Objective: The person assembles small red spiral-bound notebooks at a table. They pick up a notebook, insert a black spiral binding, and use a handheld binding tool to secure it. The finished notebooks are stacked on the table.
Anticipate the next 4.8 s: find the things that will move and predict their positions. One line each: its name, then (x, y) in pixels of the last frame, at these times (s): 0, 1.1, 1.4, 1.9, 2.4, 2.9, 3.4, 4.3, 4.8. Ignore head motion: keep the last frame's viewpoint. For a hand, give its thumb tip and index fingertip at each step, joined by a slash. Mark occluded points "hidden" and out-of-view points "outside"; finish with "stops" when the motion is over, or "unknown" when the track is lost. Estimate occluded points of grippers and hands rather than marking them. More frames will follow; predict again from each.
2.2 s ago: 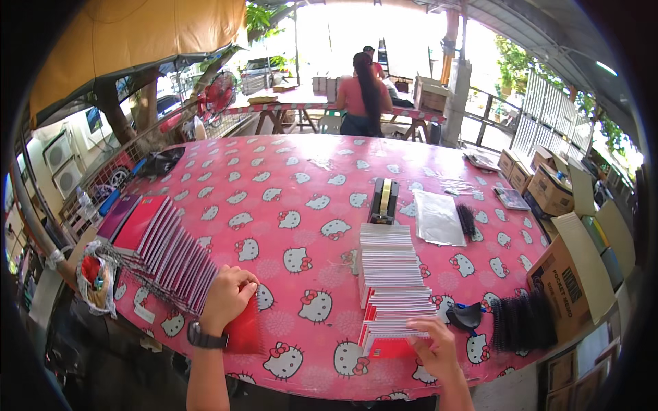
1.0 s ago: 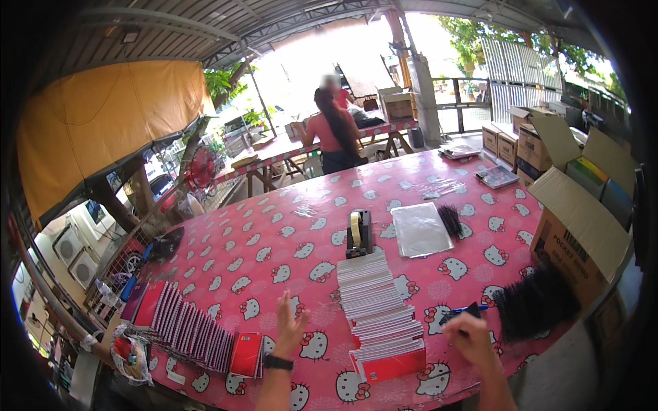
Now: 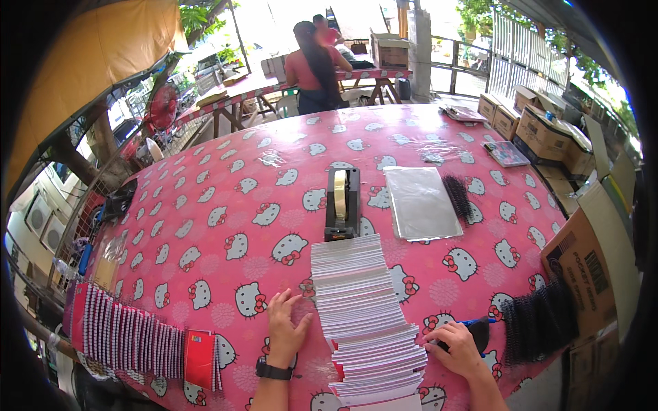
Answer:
red spiral notebook: (389, 405) (389, 405) outside (385, 386) (381, 401) (385, 398) (382, 402) (371, 408) (369, 402)
black rubber binding tool: (474, 334) (474, 334) (474, 334) (474, 334) (474, 334) (474, 334) (474, 334) (463, 336) (453, 323)
black spiral coil: hidden hidden (505, 321) (499, 334) (478, 384) (436, 387) (442, 406) (431, 404) (435, 410)
left hand: (310, 315)/(298, 296) outside outside (365, 391)/(377, 382) (359, 407)/(369, 402) (374, 402)/(381, 393) (385, 404)/(378, 399) outside/(407, 405) outside/(404, 400)
right hand: (426, 347)/(429, 340) (502, 316)/(512, 308) (511, 311)/(516, 303) (510, 316)/(514, 307) (465, 384)/(473, 366) (423, 377)/(444, 357) (428, 408)/(425, 399) (457, 360)/(492, 329) (446, 346)/(470, 306)

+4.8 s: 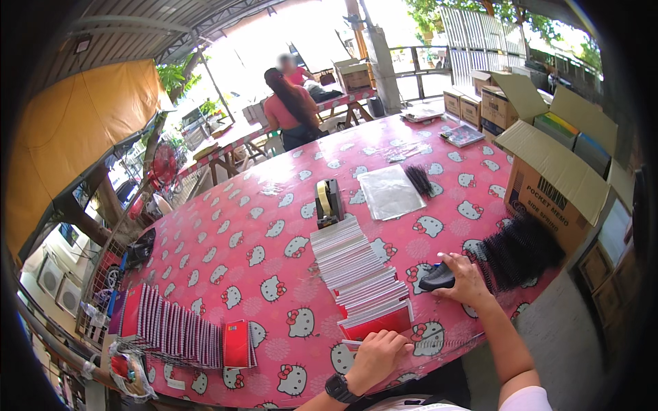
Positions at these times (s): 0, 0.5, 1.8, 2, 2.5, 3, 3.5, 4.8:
red spiral notebook: (376, 345) (378, 354) (375, 369) (369, 369) (373, 364) (366, 362) (366, 358) (371, 341)
black rubber binding tool: (438, 277) (443, 325) (404, 363) (395, 359) (390, 359) (387, 364) (383, 366) (439, 311)
black spiral coil: (437, 344) (436, 348) (382, 370) (376, 377) (380, 367) (369, 363) hidden (367, 336)
left hand: (411, 351)/(406, 340) (389, 352)/(388, 343) (360, 372)/(358, 360) (347, 372)/(345, 359) (349, 366)/(348, 355) (345, 363)/(348, 353) (348, 359)/(353, 351) (347, 338)/(347, 335)
right hand: (434, 295)/(443, 257) (464, 327)/(436, 326) (419, 366)/(396, 360) (400, 368)/(387, 357) (399, 362)/(384, 356) (395, 368)/(378, 360) (393, 368)/(378, 357) (377, 349)/(377, 338)

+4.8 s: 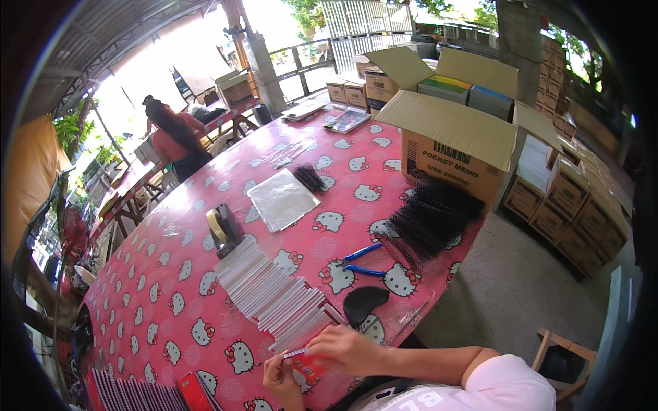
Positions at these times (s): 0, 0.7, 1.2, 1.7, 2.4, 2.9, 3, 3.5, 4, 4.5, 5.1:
red spiral notebook: (308, 356) (318, 361) (314, 373) (296, 391) outside (192, 402) stops
red spiral notebook: (311, 331) (311, 331) (311, 331) (325, 359) (329, 349) (320, 338) (312, 335) (310, 358) (311, 361) (317, 364) (309, 358)
black spiral coil: (304, 350) hidden hidden (295, 384) outside hidden hidden hidden hidden hidden hidden
black spiral coil: hidden hidden hidden hidden hidden hidden hidden hidden hidden (395, 242) (411, 230)
left hand: (287, 358)/(286, 355) (293, 369)/(290, 363) (293, 372)/(292, 368) (259, 395)/(261, 387) outside (227, 396)/(200, 396) (237, 388)/(202, 384) (303, 369)/(279, 361) (298, 376)/(277, 371) (314, 373)/(318, 360) (300, 360)/(301, 352)
right hand: (318, 361)/(312, 351) (297, 371)/(291, 360) (293, 374)/(296, 362) (326, 330)/(300, 314) (333, 350)/(323, 323) (323, 337)/(318, 311) (318, 331)/(313, 309) (331, 352)/(323, 333) (317, 347)/(315, 337) (389, 253)/(390, 243) (411, 237)/(407, 216)

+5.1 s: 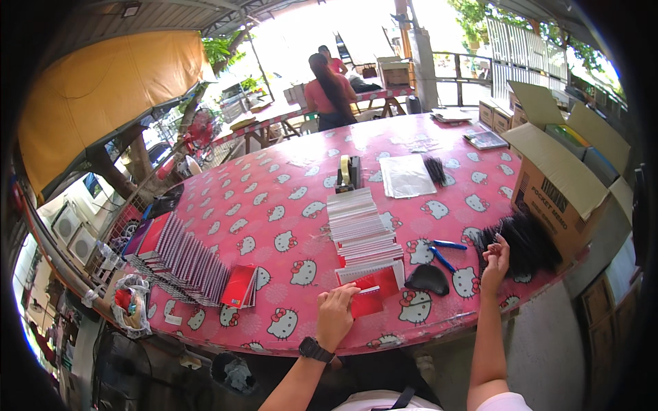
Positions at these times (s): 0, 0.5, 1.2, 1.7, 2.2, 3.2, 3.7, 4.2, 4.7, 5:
red spiral notebook: (358, 301) (350, 290) (353, 290) (357, 295) (361, 304) (359, 304) (349, 309) (346, 308) (347, 308) (341, 308)
red spiral notebook: (372, 283) (372, 283) (372, 283) (372, 283) (372, 283) (372, 283) (372, 283) (355, 280) (341, 279) (341, 279)
black rubber binding tool: (427, 279) (427, 279) (427, 279) (427, 279) (427, 279) (427, 279) (427, 279) (427, 279) (411, 300) (412, 305)
black spiral coil: (493, 250) (450, 279) (453, 270) (422, 293) (406, 295) (404, 295) (400, 312) (398, 312) (401, 318) (396, 317)
left hand: (351, 297)/(357, 290) (341, 290)/(350, 280) (344, 292)/(351, 282) (356, 297)/(362, 286) (360, 300)/(366, 294) (365, 304)/(368, 294) (380, 313)/(380, 304) (374, 310)/(371, 299) (371, 312)/(367, 305) (363, 310)/(359, 303)
right hand: (491, 256)/(496, 236) (449, 289)/(445, 273) (456, 259)/(452, 250) (409, 288)/(405, 280) (400, 303)/(393, 293) (395, 299)/(390, 285) (391, 302)/(385, 284) (379, 281)/(377, 261) (425, 323)/(425, 293) (427, 329)/(408, 300)

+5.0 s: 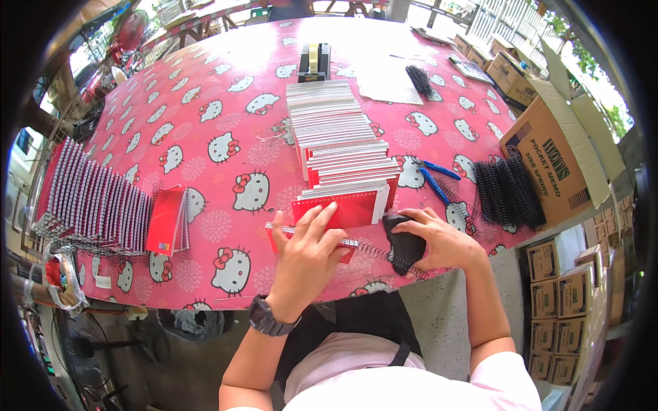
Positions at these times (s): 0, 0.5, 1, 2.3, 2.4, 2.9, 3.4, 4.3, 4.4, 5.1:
red spiral notebook: (311, 242) (325, 251) (328, 261) (354, 261) (358, 258) (353, 265) (357, 261) (333, 250) (336, 252) (343, 260)
red spiral notebook: (338, 210) (338, 210) (338, 210) (338, 210) (338, 210) (338, 210) (338, 210) (348, 220) (349, 218) (351, 231)
black rubber binding tool: (404, 241) (433, 236) (385, 255) (360, 238) (367, 242) (351, 241) (346, 243) (424, 201) stops
black spiral coil: (392, 260) (401, 264) (391, 273) (388, 269) (392, 268) (379, 279) (375, 266) (350, 246) (354, 247) (355, 255)
left hand: (344, 247)/(339, 237) (336, 255)/(327, 246) (342, 269)/(337, 258) (316, 256)/(315, 240) (319, 251)/(319, 233) (317, 249)/(318, 230) (317, 248)/(318, 229) (290, 246)/(289, 235) (292, 245)/(293, 235) (299, 242)/(303, 234)
right hand: (417, 270)/(396, 231) (465, 254)/(424, 231) (396, 265)/(377, 251) (390, 249)/(350, 229) (388, 249)/(358, 236) (362, 245)/(351, 235) (353, 252)/(345, 234) (363, 234)/(365, 224) (356, 223)/(359, 217) (357, 258)/(342, 238)

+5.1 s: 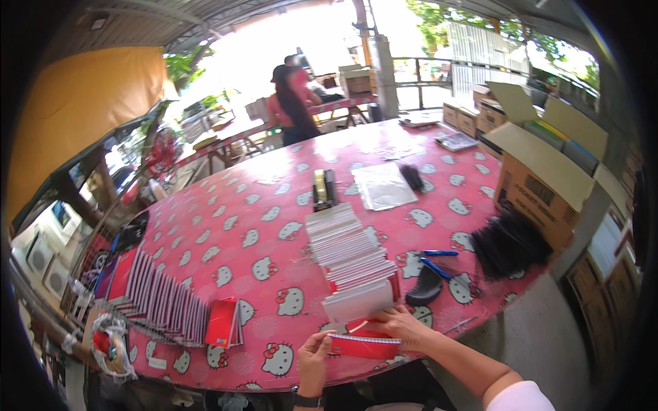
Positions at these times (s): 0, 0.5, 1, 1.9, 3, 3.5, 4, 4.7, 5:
red spiral notebook: (365, 345) (357, 347) (379, 350) (355, 335) (355, 339) (352, 344) (360, 345) (223, 329) (221, 327)
red spiral notebook: (368, 323) (366, 324) (369, 329) (365, 301) stops
black spiral coil: (374, 340) (368, 341) (387, 345) hidden hidden hidden hidden hidden hidden
left hand: (328, 337)/(331, 331) (328, 343)/(330, 336) (321, 352)/(325, 345) (337, 337)/(341, 327) (329, 339)/(330, 335) (336, 343)/(333, 339) (343, 335)/(337, 330) (221, 300)/(223, 301) (247, 318)/(225, 299)
right hand: (380, 343)/(365, 330) (388, 341)/(375, 321) (393, 339)/(385, 312) (350, 338)/(348, 322) (336, 347)/(336, 329) (334, 348)/(339, 334) (342, 338)/(345, 331) (376, 346)/(368, 325) (377, 348)/(369, 327)

